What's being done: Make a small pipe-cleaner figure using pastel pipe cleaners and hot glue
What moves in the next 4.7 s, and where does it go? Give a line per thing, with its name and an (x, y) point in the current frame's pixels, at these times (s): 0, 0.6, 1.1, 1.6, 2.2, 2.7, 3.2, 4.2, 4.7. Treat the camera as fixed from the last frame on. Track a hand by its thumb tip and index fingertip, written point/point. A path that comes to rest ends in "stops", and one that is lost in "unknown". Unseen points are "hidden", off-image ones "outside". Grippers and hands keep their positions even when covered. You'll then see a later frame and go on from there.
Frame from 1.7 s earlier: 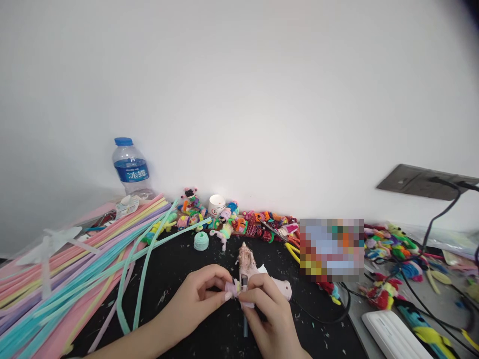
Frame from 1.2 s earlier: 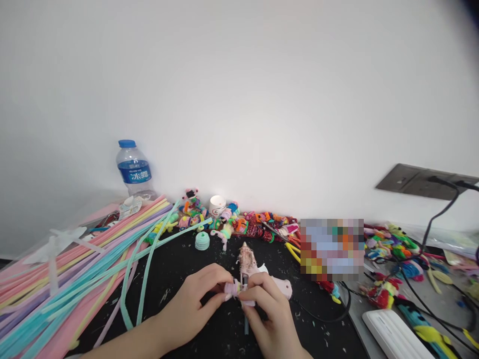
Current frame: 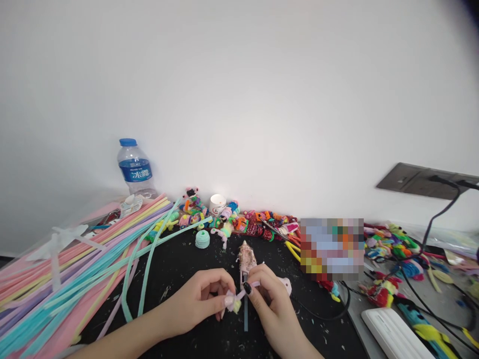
small lilac and yellow pipe-cleaner figure: (234, 302) (233, 300) (234, 301) (235, 300) (234, 310) (233, 304) (233, 315) (219, 262) (219, 261)
left hand: (237, 300)/(235, 301) (235, 299)/(237, 290) (236, 298)/(236, 297) (235, 309)/(236, 298) (237, 315)/(238, 302) (237, 306)/(241, 299) (237, 319)/(235, 311) (222, 261)/(220, 260) (221, 261)/(218, 259)
right hand: (249, 284)/(246, 296) (248, 291)/(244, 302) (250, 291)/(245, 302) (248, 290)/(244, 301) (245, 294)/(242, 307) (249, 294)/(245, 296) (244, 300)/(244, 309) (265, 289)/(256, 259) (265, 287)/(256, 266)

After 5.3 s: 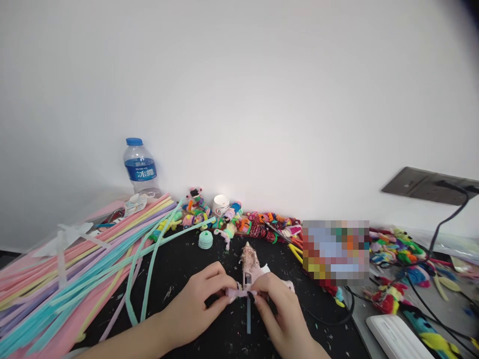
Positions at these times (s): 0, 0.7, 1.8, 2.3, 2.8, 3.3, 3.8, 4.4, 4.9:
small lilac and yellow pipe-cleaner figure: (234, 294) (236, 294) (239, 292) (223, 257) (223, 258) (223, 262) (222, 257) (222, 254) (223, 261)
pink hot glue gun: (255, 273) (255, 273) (255, 273) (254, 275) (263, 282) stops
left hand: (229, 295)/(239, 298) (234, 296)/(239, 297) (241, 294)/(239, 290) (222, 259)/(222, 256) (223, 260)/(222, 260) (224, 264)/(223, 264) (222, 257)/(222, 257) (220, 254)/(221, 255) (222, 265)/(224, 264)
right hand: (257, 293)/(251, 302) (257, 297)/(248, 289) (252, 298)/(242, 294) (272, 292)/(264, 263) (255, 289)/(257, 295) (255, 288)/(266, 298) stops

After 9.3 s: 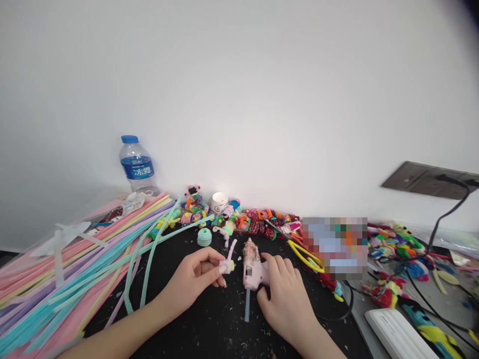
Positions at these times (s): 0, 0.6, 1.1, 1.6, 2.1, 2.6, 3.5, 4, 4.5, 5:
small lilac and yellow pipe-cleaner figure: (226, 266) (235, 297) (235, 301) (236, 307) (236, 304) (233, 288) (237, 282) (237, 282) (233, 287) (232, 293)
left hand: (227, 268)/(226, 268) (229, 299)/(237, 301) (232, 303)/(237, 304) (237, 310)/(239, 305) (237, 305)/(237, 304) (236, 285)/(234, 287) (235, 280)/(236, 278) (234, 280)/(234, 279) (232, 282)/(236, 280) (231, 286)/(236, 285)
right hand: (269, 285)/(261, 258) (260, 284)/(255, 293) (261, 284)/(254, 291) (256, 282)/(255, 297) (256, 290)/(255, 305) (251, 302)/(243, 310) (253, 298)/(251, 308) (252, 298)/(250, 312) (248, 298)/(245, 313) (243, 300)/(239, 311)

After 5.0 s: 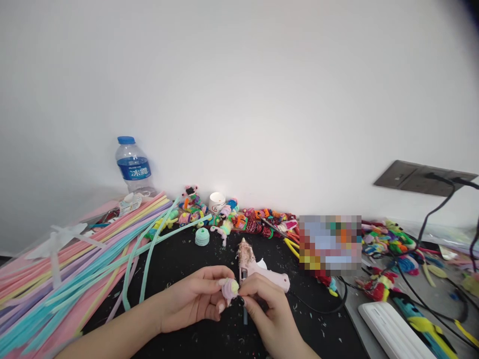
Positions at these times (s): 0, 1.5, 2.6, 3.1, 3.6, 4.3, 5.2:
small lilac and yellow pipe-cleaner figure: (230, 289) (235, 279) (233, 280) (227, 264) (221, 252) (222, 254) (221, 256)
pink hot glue gun: (251, 269) (251, 269) (251, 269) (251, 269) (256, 267) (263, 269) (264, 267)
left hand: (228, 282)/(233, 281) (235, 278)/(238, 272) (232, 276)/(235, 274) (224, 261)/(228, 256) (217, 250)/(219, 245) (217, 250)/(221, 245) (217, 253)/(222, 248)
right hand: (240, 296)/(236, 306) (243, 289)/(240, 301) (246, 290)/(240, 298) (267, 281)/(258, 258) (261, 276)/(254, 265) (252, 279)/(246, 270) (253, 276)/(247, 270)

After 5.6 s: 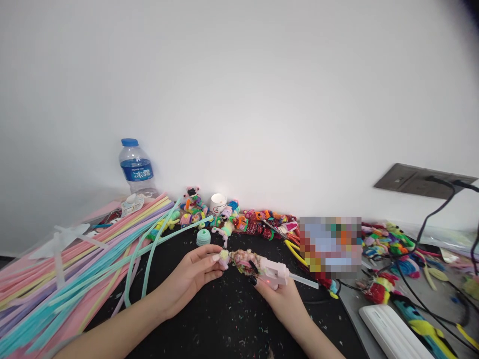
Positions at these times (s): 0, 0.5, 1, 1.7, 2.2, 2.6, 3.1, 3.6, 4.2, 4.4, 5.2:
small lilac and yellow pipe-cleaner figure: (222, 259) (223, 261) (223, 259) (233, 279) (234, 280) (233, 281) (232, 283) (233, 281) (233, 281) (233, 282) (234, 285)
pink hot glue gun: (266, 268) (269, 265) (245, 267) stops
left hand: (218, 255)/(222, 251) (219, 256)/(223, 253) (218, 255)/(221, 251) (231, 278)/(232, 273) (232, 284)/(232, 273) (234, 288)/(233, 270) (233, 289)/(233, 277) (234, 286)/(232, 273) (234, 286)/(230, 275) (233, 286)/(231, 275) (233, 290)/(232, 279)
right hand: (254, 278)/(249, 270) (260, 271)/(256, 266) (262, 283)/(253, 256) (248, 289)/(242, 292) (248, 293)/(236, 293) (247, 293)/(234, 295) (246, 293)/(234, 294) (247, 293)/(236, 296) (247, 291)/(239, 295) (247, 292)/(239, 296) (244, 288)/(240, 299)

